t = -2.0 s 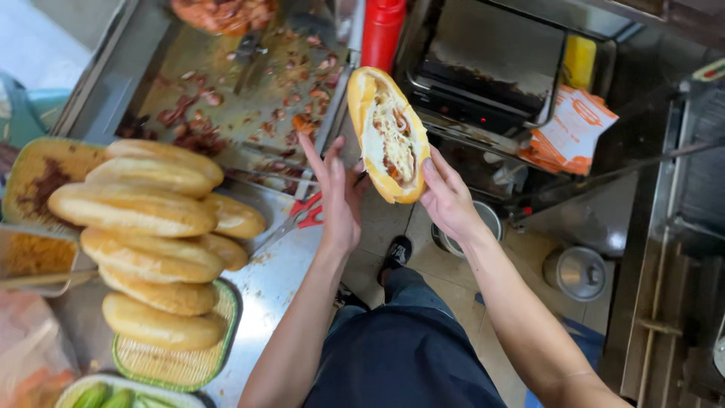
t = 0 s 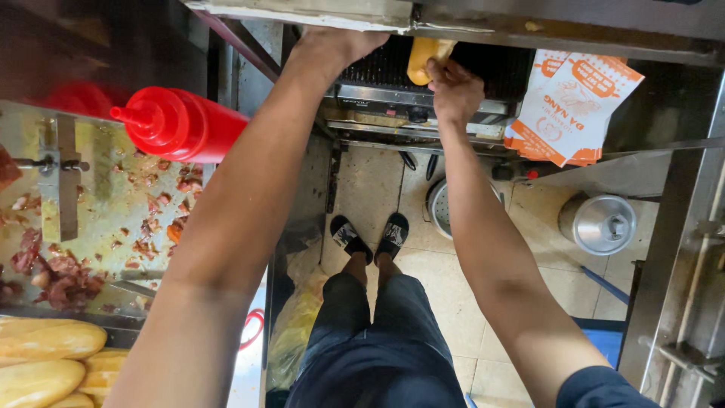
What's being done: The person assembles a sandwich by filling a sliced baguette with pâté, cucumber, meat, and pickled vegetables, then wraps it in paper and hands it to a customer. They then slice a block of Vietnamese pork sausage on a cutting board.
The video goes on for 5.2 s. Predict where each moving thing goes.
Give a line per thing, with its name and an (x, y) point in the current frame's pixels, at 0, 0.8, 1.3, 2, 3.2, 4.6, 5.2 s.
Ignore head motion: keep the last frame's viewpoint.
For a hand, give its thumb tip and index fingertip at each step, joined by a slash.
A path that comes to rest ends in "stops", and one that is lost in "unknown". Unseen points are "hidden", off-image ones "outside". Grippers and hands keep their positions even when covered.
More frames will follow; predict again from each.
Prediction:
right hand: (431, 59)/(438, 58) (353, 190)/(347, 181) (222, 300)/(213, 293) outside outside (185, 398)/(177, 387) (552, 143)/(554, 139)

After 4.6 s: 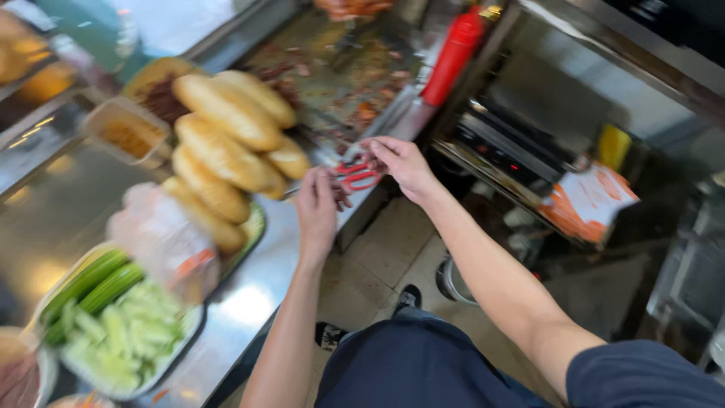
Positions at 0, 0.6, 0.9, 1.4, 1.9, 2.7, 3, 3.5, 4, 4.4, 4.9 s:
metal tongs: (340, 134) (340, 134) (340, 134) (340, 134) (340, 134) (332, 138) (357, 133) (518, 155) (541, 161) (548, 113) (535, 112)
white and orange paper sleeve: (595, 198) (595, 194) (591, 197) (598, 174) (469, 180) (350, 255) (359, 244) (464, 187) (481, 152) (472, 151) (475, 151)
left hand: (327, 170)/(341, 174) (533, 173)/(532, 154) (534, 176)/(529, 162) (542, 168)/(536, 150) (451, 167)/(444, 176) (331, 270)/(326, 269) (340, 259)/(337, 254) (455, 193)/(447, 187) (476, 147)/(478, 142) (473, 141)/(475, 140) (479, 144)/(478, 140)
right hand: (377, 146)/(365, 145) (578, 215)/(579, 215) (570, 220)/(569, 226) (594, 185)/(600, 177) (468, 156)/(469, 141) (350, 154)/(358, 131) (374, 162)/(377, 151) (510, 183)/(513, 175) (530, 185)/(532, 185) (540, 136)/(550, 134) (528, 136)/(539, 132)

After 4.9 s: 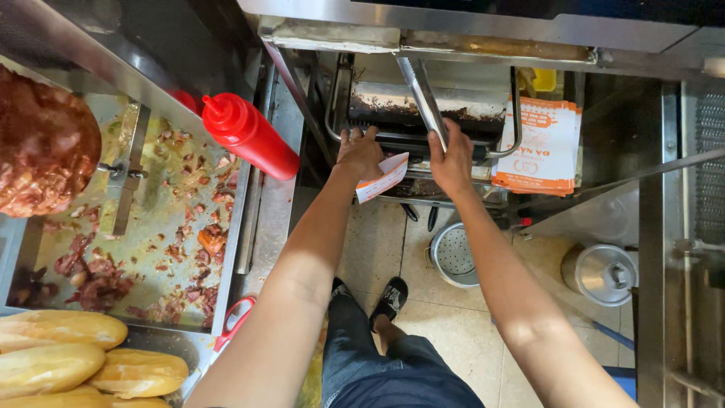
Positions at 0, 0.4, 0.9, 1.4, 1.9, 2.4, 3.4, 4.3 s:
metal tongs: (424, 102) (423, 102) (424, 102) (425, 104) (425, 103) (432, 121) (394, 166) (448, 193)
left hand: (381, 171)/(380, 161) (380, 171)/(381, 165) (383, 172)/(383, 167) (388, 175)/(383, 165) (387, 178)/(380, 168) (361, 164)/(364, 153) (367, 160)/(365, 151) (369, 173)/(369, 160)
right hand: (432, 134)/(443, 119) (432, 134)/(443, 119) (431, 135)/(444, 120) (430, 136)/(442, 121) (431, 135)/(442, 121) (438, 164)/(446, 149) (407, 158)/(395, 158) (431, 208)/(433, 211)

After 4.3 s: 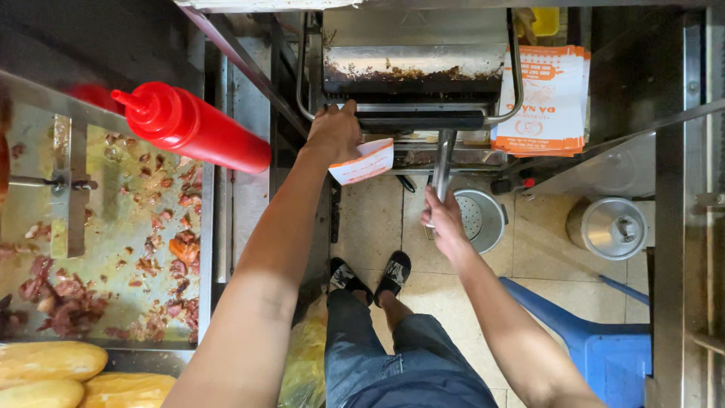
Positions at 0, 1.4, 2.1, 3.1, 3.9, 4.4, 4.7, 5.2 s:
metal tongs: (442, 170) (430, 164) (430, 162) (431, 166) (415, 86) (424, 89) (435, 174) (421, 179)
white and orange paper sleeve: (362, 162) (359, 160) (359, 164) (360, 150) (346, 37) (341, 66) (353, 165) (364, 155)
left hand: (352, 156)/(350, 141) (352, 157)/(352, 147) (351, 159)/(351, 147) (346, 156)/(343, 139) (326, 4)/outside (328, 56)/(323, 34) (345, 148)/(329, 139) (358, 158)/(345, 151)
right hand: (425, 188)/(427, 191) (428, 179)/(424, 171) (428, 177)/(426, 170) (432, 177)/(430, 173) (422, 114)/(423, 105) (435, 118)/(432, 112) (452, 198)/(451, 187) (436, 211)/(438, 192)

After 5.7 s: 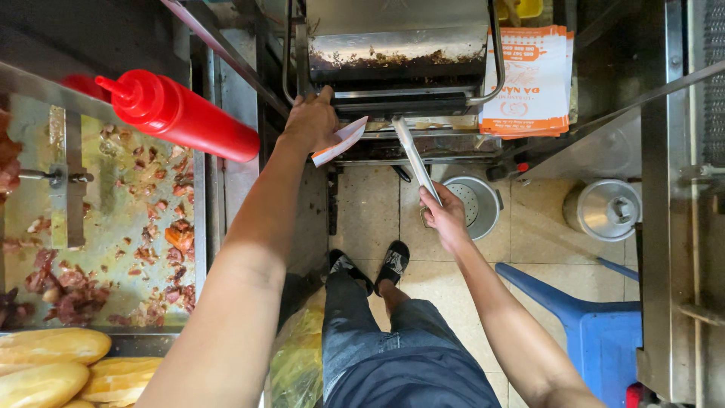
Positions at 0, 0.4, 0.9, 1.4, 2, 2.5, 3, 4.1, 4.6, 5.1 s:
filled baguette sandwich: hidden hidden hidden hidden hidden (388, 49) (415, 128) (142, 333) outside outside
metal tongs: (417, 162) (416, 158) (414, 155) (411, 151) (412, 147) (398, 87) (433, 159) (246, 303) outside (119, 366)
sandwich press lid with handle: (397, 43) (396, 45) (397, 44) (397, 46) (395, 47) (396, 38) (398, 28) (153, 367) stops
white and orange paper sleeve: (341, 141) (346, 146) (346, 142) (346, 143) (341, 140) (318, 51) (332, 108) outside outside outside
left hand: (335, 142)/(336, 134) (342, 144)/(338, 137) (342, 143)/(338, 136) (341, 142)/(334, 133) (338, 140)/(331, 129) (312, 48)/(300, 39) (328, 109)/(315, 99) outside outside outside
right hand: (422, 192)/(420, 184) (420, 187)/(416, 182) (419, 180)/(413, 178) (419, 165)/(411, 165) (421, 157)/(413, 156) (403, 120)/(400, 116) (451, 190)/(448, 176) (307, 292)/(274, 279) outside (161, 352)/(130, 330)

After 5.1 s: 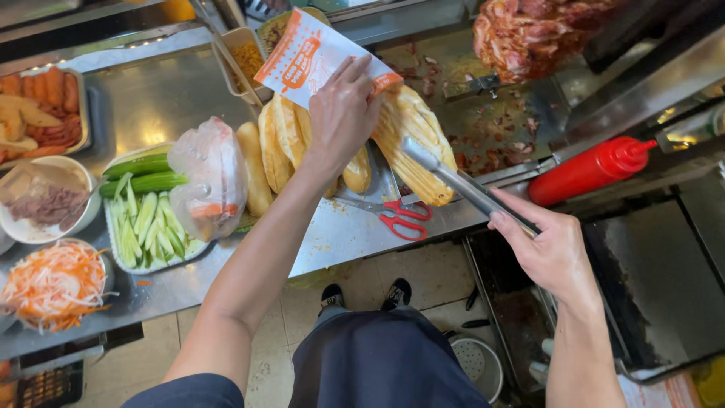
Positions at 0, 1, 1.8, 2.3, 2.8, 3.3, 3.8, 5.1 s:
filled baguette sandwich: (410, 142) (287, 112) (301, 78) (313, 91) (316, 118) (294, 166) (297, 146) (265, 160)
metal tongs: (467, 187) (445, 147) (436, 165) (431, 176) stops
translucent plastic bag with food: (210, 179) (210, 179) (210, 179) (210, 179) (210, 179) (210, 179) (191, 185) (168, 165)
white and orange paper sleeve: (317, 62) (281, 100) (285, 62) (306, 65) (285, 100) (266, 147) (274, 128) (231, 165)
left hand: (379, 93)/(367, 94) (269, 79)/(260, 93) (277, 41)/(273, 42) (293, 86)/(287, 82) (302, 130)/(281, 121) (148, 189)/(125, 198) (192, 230)/(184, 224) (169, 221)/(138, 214)
right hand: (497, 217)/(498, 190) (458, 170)/(461, 154) (297, 32)/(295, 33) (335, 52)/(320, 56) (347, 104)/(323, 104) (324, 154)/(298, 150) (317, 145)/(298, 137) (257, 131)/(254, 139)

